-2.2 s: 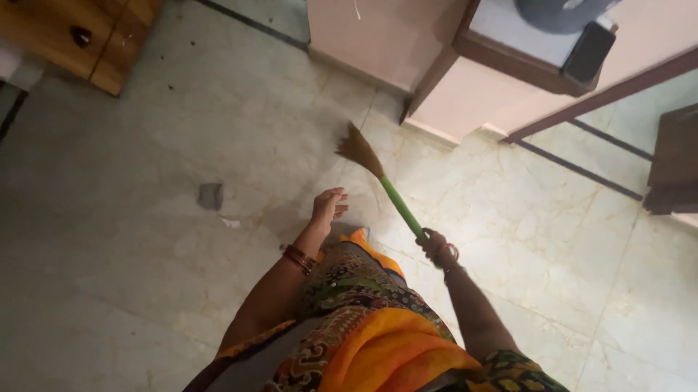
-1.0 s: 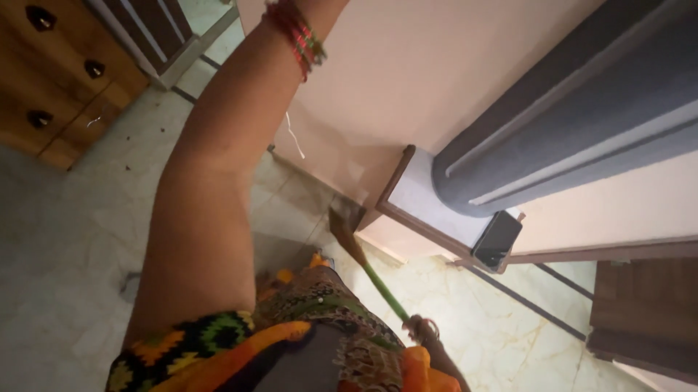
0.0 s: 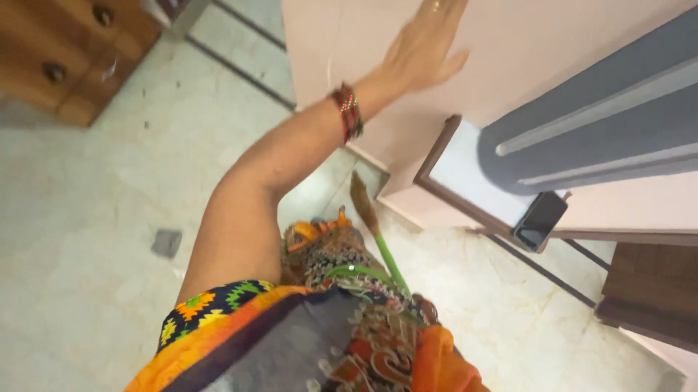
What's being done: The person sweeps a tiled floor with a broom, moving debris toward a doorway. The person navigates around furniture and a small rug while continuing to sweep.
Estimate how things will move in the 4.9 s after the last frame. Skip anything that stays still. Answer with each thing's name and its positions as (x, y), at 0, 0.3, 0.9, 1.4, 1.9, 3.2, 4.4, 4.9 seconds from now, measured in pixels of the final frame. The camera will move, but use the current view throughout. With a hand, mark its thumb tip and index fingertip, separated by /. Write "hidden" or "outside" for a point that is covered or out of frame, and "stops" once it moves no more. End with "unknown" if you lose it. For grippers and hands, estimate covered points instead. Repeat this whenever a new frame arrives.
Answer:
grass broom with green handle: (378, 237) (382, 230) (319, 220) (296, 264) (305, 226) (218, 239) (262, 339) (244, 322)
right hand: (396, 292)/(398, 290) (415, 283)/(419, 278) (382, 246)/(384, 237) (336, 290)/(344, 288) (314, 259)/(321, 258) (282, 224)/(282, 219) (283, 337)/(287, 332) (288, 268)/(281, 260)

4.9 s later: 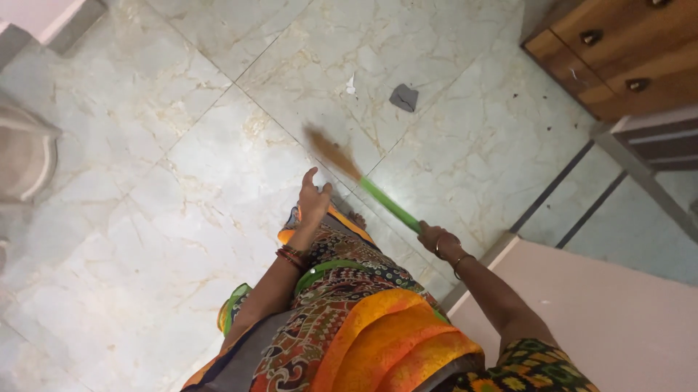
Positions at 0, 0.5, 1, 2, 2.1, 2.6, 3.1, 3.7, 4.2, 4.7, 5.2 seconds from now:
grass broom with green handle: (365, 184) (399, 169) (334, 190) (317, 200) (306, 227) (367, 135) (308, 195) (342, 120) (206, 191) (308, 100) (205, 161)
left hand: (328, 186)/(313, 170) (323, 196)/(305, 184) (321, 187)/(302, 175) (346, 176)/(328, 162) (348, 178)/(330, 164) (340, 189)/(321, 176) (346, 170)/(327, 156) (287, 168)/(270, 153) (250, 157)/(234, 143) (239, 159)/(222, 146) (240, 142)/(220, 134)
right hand: (415, 236)/(418, 227) (443, 195)/(444, 194) (396, 214)/(398, 212) (368, 217)/(368, 210) (361, 229)/(357, 221) (394, 167)/(398, 171) (362, 213)/(363, 208) (362, 160)/(364, 157) (264, 197)/(263, 195) (320, 138)/(325, 140) (264, 159)/(269, 160)

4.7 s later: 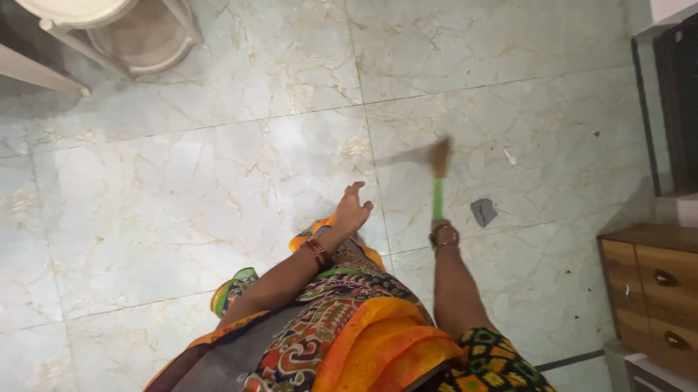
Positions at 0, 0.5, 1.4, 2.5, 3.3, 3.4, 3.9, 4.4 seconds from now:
grass broom with green handle: (438, 185) (326, 174) (471, 151) (417, 125) (417, 110) (431, 107) (305, 113) (427, 75)
left hand: (368, 204)/(361, 182) (379, 193)/(368, 173) (429, 174)/(418, 155) (396, 145)/(383, 128) (333, 129)/(322, 110) (334, 124)/(323, 105) (342, 121)/(329, 105) (376, 115)/(361, 101)
right hand: (427, 221)/(427, 224) (375, 207)/(374, 208) (475, 197)/(471, 200) (430, 171)/(430, 173) (419, 150)/(420, 159) (423, 146)/(422, 154) (350, 151)/(352, 147) (440, 115)/(439, 123)

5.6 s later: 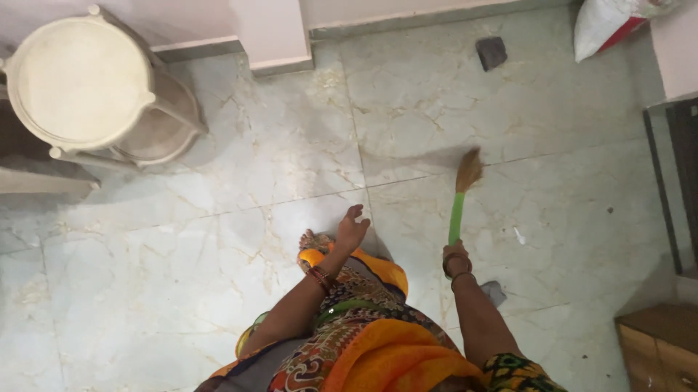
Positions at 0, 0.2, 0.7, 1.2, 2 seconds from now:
grass broom with green handle: (459, 199) (393, 170) (286, 163) (440, 186) (503, 268)
left hand: (366, 220)/(358, 205) (339, 204)/(332, 191) (297, 193)/(289, 180) (339, 201)/(335, 187) (465, 251)/(467, 235)
right hand: (445, 245)/(451, 241) (398, 233)/(407, 217) (329, 199)/(328, 193) (419, 217)/(418, 222) (483, 331)/(486, 330)

